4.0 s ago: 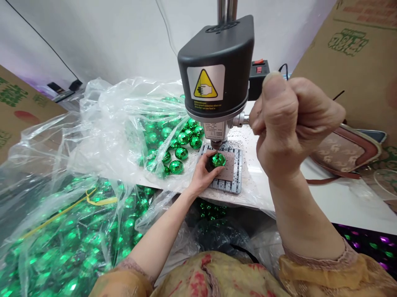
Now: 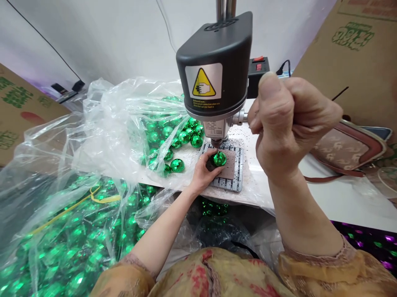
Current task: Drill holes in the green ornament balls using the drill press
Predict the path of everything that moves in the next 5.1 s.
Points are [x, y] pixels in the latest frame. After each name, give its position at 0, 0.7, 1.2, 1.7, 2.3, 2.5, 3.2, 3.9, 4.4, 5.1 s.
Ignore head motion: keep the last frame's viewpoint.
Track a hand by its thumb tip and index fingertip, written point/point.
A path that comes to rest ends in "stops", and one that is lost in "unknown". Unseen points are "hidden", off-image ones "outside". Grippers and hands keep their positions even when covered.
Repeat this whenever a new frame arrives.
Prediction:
green faceted ornament ball: [177, 166] [177, 166] [177, 166] [177, 166] [176, 167] [181, 164] [212, 159] [219, 159] stops
drill press feed lever: [251, 117] [248, 125] [249, 128] [249, 121] [249, 122] [251, 123] [254, 118] [254, 117] [250, 123] [249, 129]
left hand: [224, 166]/[217, 151] [225, 166]/[216, 153] [224, 166]/[216, 153] [223, 169]/[214, 158] [184, 172]/[186, 162] [187, 166]/[188, 157] [217, 162]/[214, 151] [226, 166]/[217, 151] stops
right hand: [261, 79]/[265, 131] [253, 131]/[258, 162] [241, 146]/[265, 167] [259, 76]/[260, 127] [272, 69]/[265, 125] [270, 72]/[261, 124] [265, 77]/[266, 130] [265, 79]/[266, 132] [251, 126]/[256, 158] [241, 153]/[265, 173]

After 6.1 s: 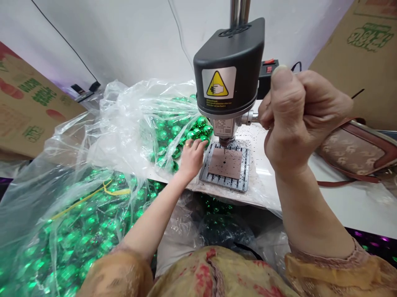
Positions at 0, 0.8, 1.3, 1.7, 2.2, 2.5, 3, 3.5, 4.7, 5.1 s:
green faceted ornament ball: [200, 144] [221, 154] [228, 157] [227, 156] [225, 156] [225, 157] [222, 174] hidden hidden hidden
green faceted ornament ball: hidden [193, 157] [193, 157] [193, 157] [193, 157] [193, 157] [193, 157] [193, 157] [224, 155] [226, 154]
drill press feed lever: [261, 116] [263, 116] [263, 115] [260, 119] [258, 123] [258, 126] [260, 120] stops
left hand: [203, 152]/[210, 144] [222, 157]/[216, 146] [231, 164]/[224, 150] [230, 165]/[223, 153] [230, 165]/[222, 153] [230, 165]/[222, 152] [228, 178]/[220, 167] [205, 175]/[206, 167] [225, 156]/[216, 150] [226, 156]/[220, 148]
right hand: [274, 73]/[274, 123] [280, 74]/[277, 123] [279, 73]/[273, 125] [266, 121]/[263, 153] [253, 136]/[264, 162] [250, 146]/[271, 166] [273, 71]/[274, 123] [275, 80]/[275, 126] [272, 88]/[279, 133] [273, 90]/[275, 135]

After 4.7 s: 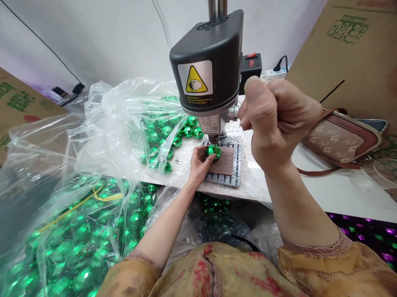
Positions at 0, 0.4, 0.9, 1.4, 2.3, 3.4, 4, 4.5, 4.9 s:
green faceted ornament ball: hidden hidden hidden hidden hidden [177, 138] [198, 146] [214, 152] [218, 155]
drill press feed lever: [241, 113] [241, 113] [241, 112] [241, 116] [242, 126] [241, 114] stops
left hand: [216, 153]/[207, 148] [217, 154]/[212, 145] [223, 162]/[214, 150] [223, 163]/[215, 151] [222, 163]/[214, 150] [182, 144]/[186, 139] [195, 141]/[193, 138] [217, 158]/[210, 146] [222, 161]/[214, 149]
right hand: [246, 81]/[260, 128] [248, 83]/[256, 130] [249, 84]/[259, 128] [243, 120]/[251, 151] [234, 144]/[256, 164] [249, 73]/[253, 121] [247, 71]/[253, 124] [245, 74]/[255, 125] [249, 75]/[256, 124]

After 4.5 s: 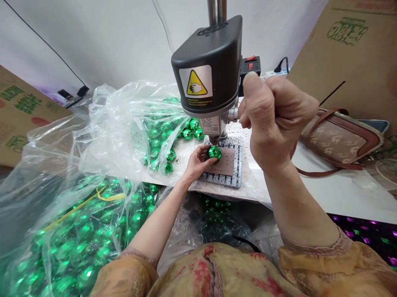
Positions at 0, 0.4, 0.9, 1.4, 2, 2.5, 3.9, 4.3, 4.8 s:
green faceted ornament ball: [215, 153] [218, 156] [218, 156] [218, 156] [218, 156] [214, 207] hidden hidden hidden
drill press feed lever: [241, 114] [239, 114] [241, 118] [242, 122] [238, 116] [240, 120] [242, 114] stops
left hand: [218, 159]/[211, 147] [223, 162]/[215, 150] [224, 161]/[215, 152] [223, 161]/[216, 152] [224, 160]/[215, 150] [218, 219]/[222, 212] [216, 155]/[210, 145] [221, 161]/[214, 148] [224, 161]/[215, 150]
right hand: [242, 78]/[253, 126] [245, 79]/[253, 125] [242, 120]/[247, 153] [236, 134]/[248, 158] [241, 111]/[243, 142] [243, 52]/[257, 106] [250, 64]/[255, 113] [254, 64]/[255, 114] [248, 74]/[254, 123]

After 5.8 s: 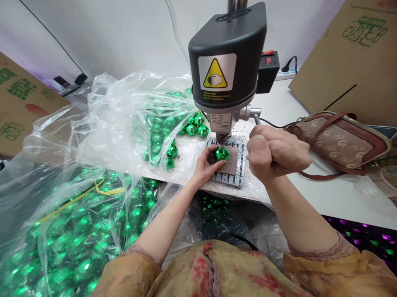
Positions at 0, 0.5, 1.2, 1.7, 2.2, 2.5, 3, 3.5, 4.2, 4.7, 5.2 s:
green faceted ornament ball: [202, 131] [202, 131] [202, 131] [206, 133] [209, 141] [212, 146] [224, 151] [227, 154] [223, 152] stops
drill press feed lever: [257, 121] [262, 114] [263, 114] [264, 117] [263, 109] [263, 112] [265, 112] [263, 111] [257, 116] [255, 118] [256, 120]
left hand: [228, 160]/[220, 148] [225, 161]/[217, 151] [216, 212]/[220, 202] [203, 141]/[206, 136] unknown
right hand: [250, 139]/[272, 161] [280, 40]/[283, 100] [287, 36]/[282, 95] [296, 36]/[284, 95] [280, 53]/[276, 110] [284, 53]/[278, 110] [286, 52]/[280, 112] [281, 60]/[277, 116] [260, 116]/[260, 148] [261, 117]/[258, 150] [253, 132]/[266, 159]

